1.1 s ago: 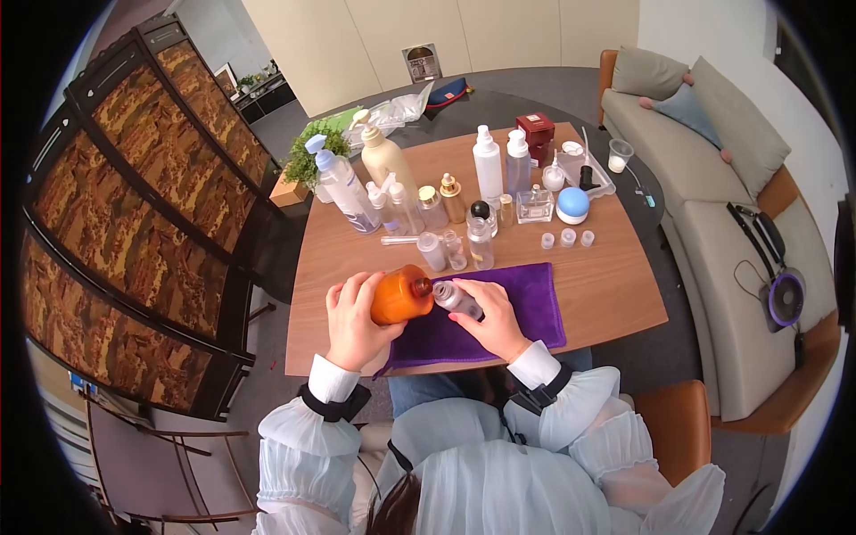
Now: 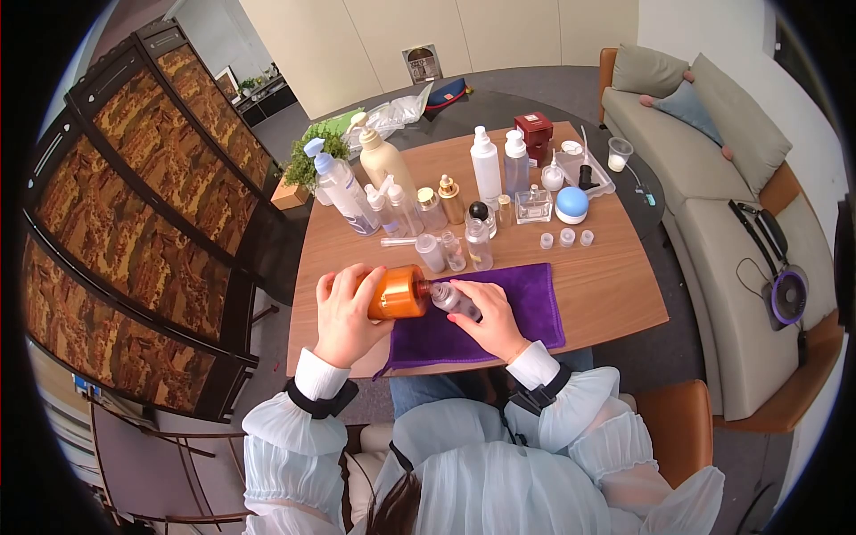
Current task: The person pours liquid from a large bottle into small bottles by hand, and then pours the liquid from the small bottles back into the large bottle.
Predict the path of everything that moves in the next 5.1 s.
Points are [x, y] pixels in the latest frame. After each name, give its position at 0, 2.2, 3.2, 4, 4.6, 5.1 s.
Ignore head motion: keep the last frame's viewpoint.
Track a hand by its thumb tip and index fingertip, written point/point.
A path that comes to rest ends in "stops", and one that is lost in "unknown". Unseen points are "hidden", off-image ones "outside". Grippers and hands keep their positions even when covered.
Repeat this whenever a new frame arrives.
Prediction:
large orange bottle: hidden [386, 287] [403, 285] [404, 298] stops
slim frosted small bottle: [456, 301] [454, 300] [459, 295] [625, 228] stops
taller clear small bottle: [479, 246] [479, 246] [479, 246] [479, 246] [478, 248] [462, 296]
right hand: [451, 317]/[454, 282] [451, 317]/[455, 282] [454, 313]/[462, 277] [615, 234]/[639, 207] [466, 264]/[486, 234] [454, 310]/[464, 274]

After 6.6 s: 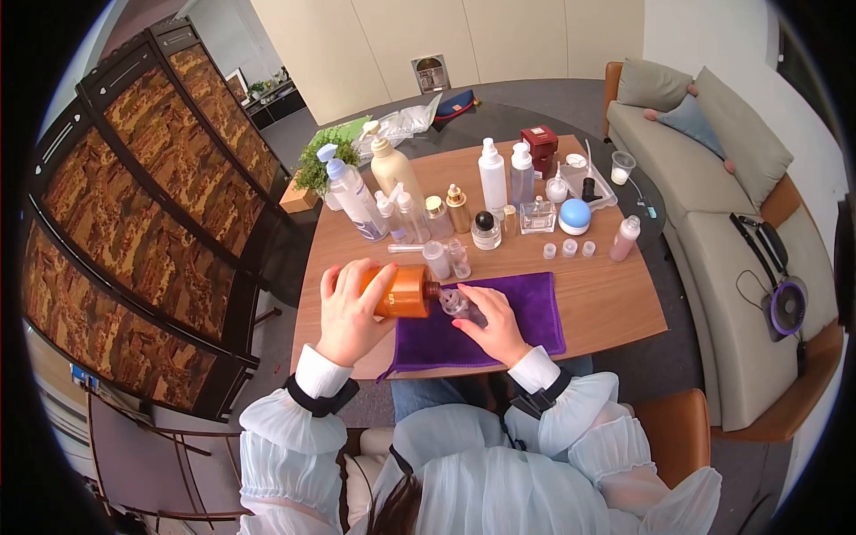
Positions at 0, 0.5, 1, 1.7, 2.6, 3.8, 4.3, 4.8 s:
large orange bottle: [399, 292] [397, 290] [396, 289] [397, 289] hidden [413, 304] stops
taller clear small bottle: hidden [463, 308] [462, 307] [462, 306] hidden [560, 276] [639, 264] [636, 264]

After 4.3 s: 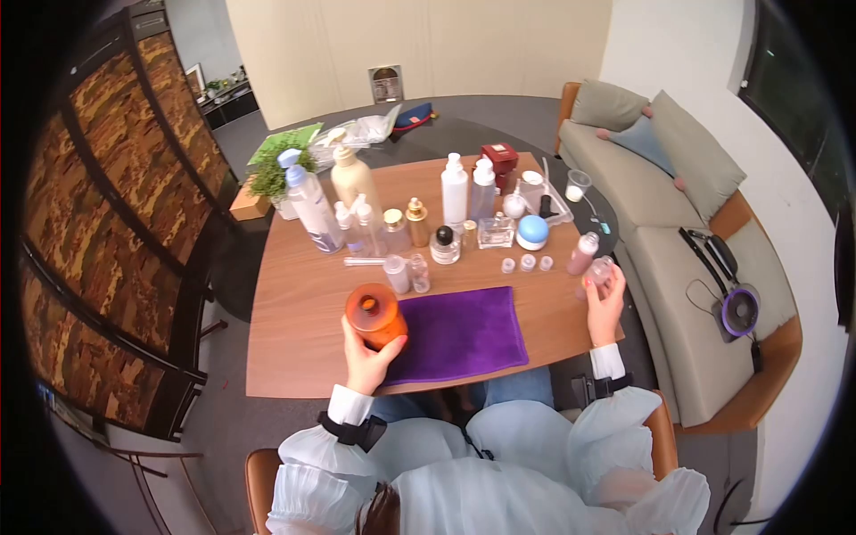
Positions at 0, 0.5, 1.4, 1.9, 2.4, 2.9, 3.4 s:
tiny clear bottle: [419, 273] [419, 273] [438, 313] [432, 321] stops
left hand: [403, 337]/[363, 304] [405, 336]/[363, 302] [395, 344]/[360, 298] [375, 346]/[367, 295] [367, 339]/[370, 288] [363, 336]/[372, 285] [361, 334]/[372, 283]
right hand: [586, 280]/[607, 263] [427, 282]/[442, 241] [431, 325]/[440, 298] [427, 333]/[431, 306] stops

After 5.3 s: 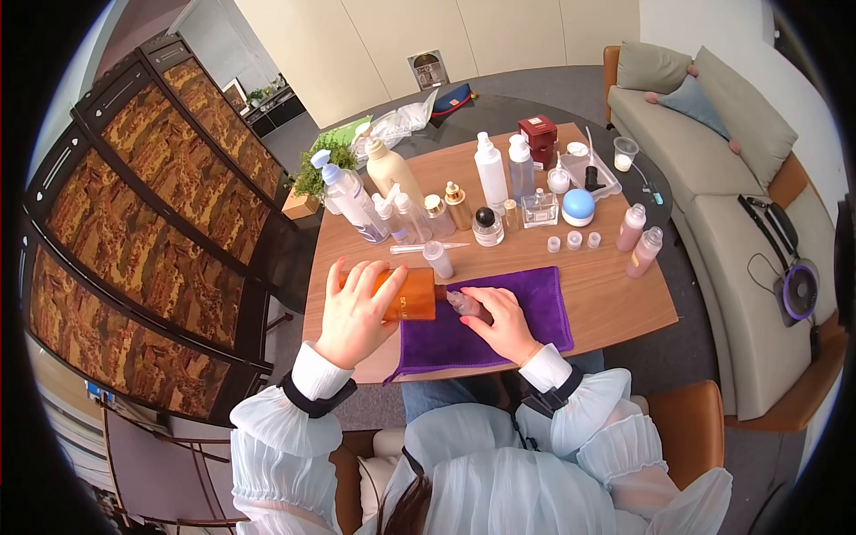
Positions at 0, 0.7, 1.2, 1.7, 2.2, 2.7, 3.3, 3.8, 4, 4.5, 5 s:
large orange bottle: hidden hidden [416, 297] [404, 303] [390, 310] [391, 309] [390, 310] [414, 312] [407, 307] stops
tiny clear bottle: [464, 304] [466, 303] [472, 306] [588, 286] [657, 280] stops
short frosted small bottle: [437, 259] [437, 259] [437, 259] [437, 259] [437, 259] [437, 259] [469, 304] [466, 311] stops
right hand: [464, 320]/[465, 290] [464, 319]/[466, 289] [465, 319]/[467, 289] [573, 294]/[591, 273] [649, 285]/[667, 267] [449, 276]/[464, 227] [459, 319]/[468, 290] [458, 326]/[462, 291] [458, 327]/[460, 293] unknown

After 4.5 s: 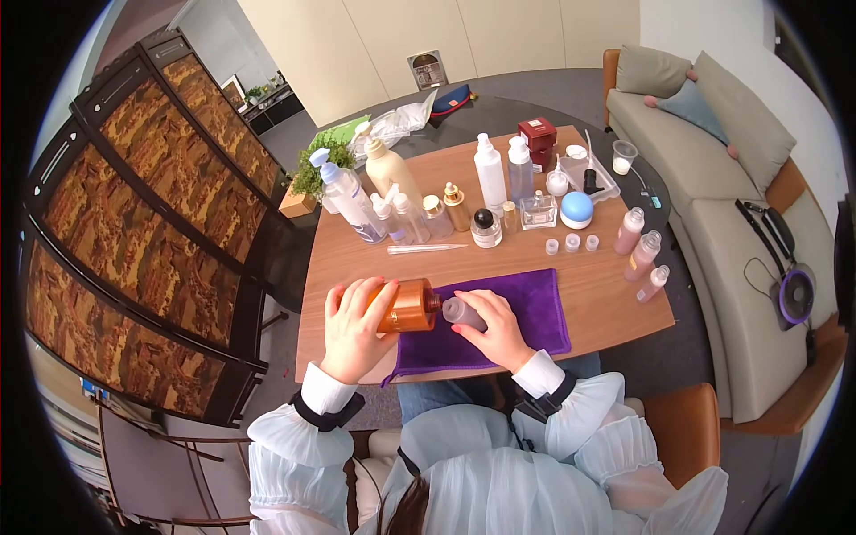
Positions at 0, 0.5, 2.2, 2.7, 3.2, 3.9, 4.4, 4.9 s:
large orange bottle: [404, 306] [403, 303] [407, 295] [408, 294] [415, 292] [449, 288] [464, 298] hidden
short frosted small bottle: [463, 315] [463, 314] [463, 313] [466, 311] [469, 308] [510, 246] [466, 234] [429, 243]
left hand: [390, 330]/[394, 283] [387, 326]/[397, 279] [380, 315]/[404, 270] [380, 313]/[404, 268] [399, 320]/[407, 269] [476, 315]/[440, 270] [482, 331]/[448, 285] unknown

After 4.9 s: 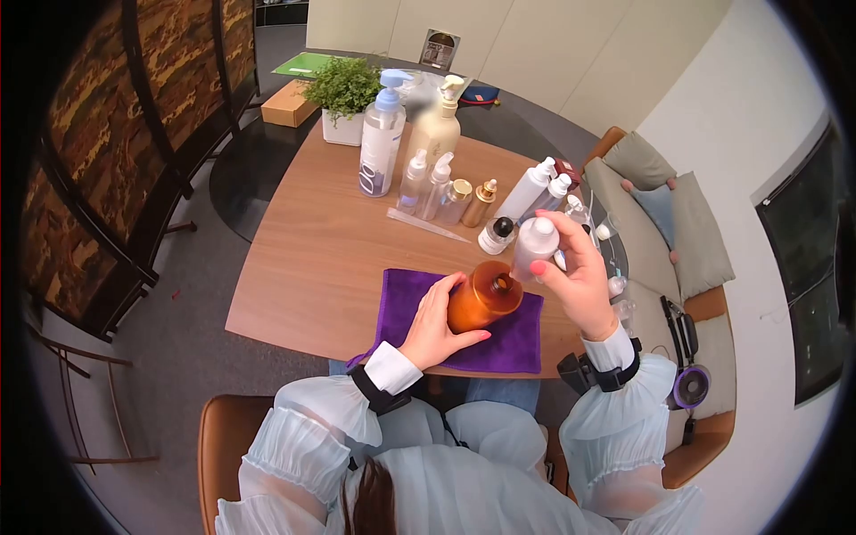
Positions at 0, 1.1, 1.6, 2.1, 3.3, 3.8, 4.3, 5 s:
short frosted small bottle: [535, 247] [526, 254] [529, 253] [533, 252] [542, 280] [542, 278] [540, 276] [536, 276]
right hand: [528, 268]/[535, 214] [519, 273]/[525, 222] [519, 274]/[527, 224] [523, 274]/[532, 223] [534, 299]/[537, 261] stops

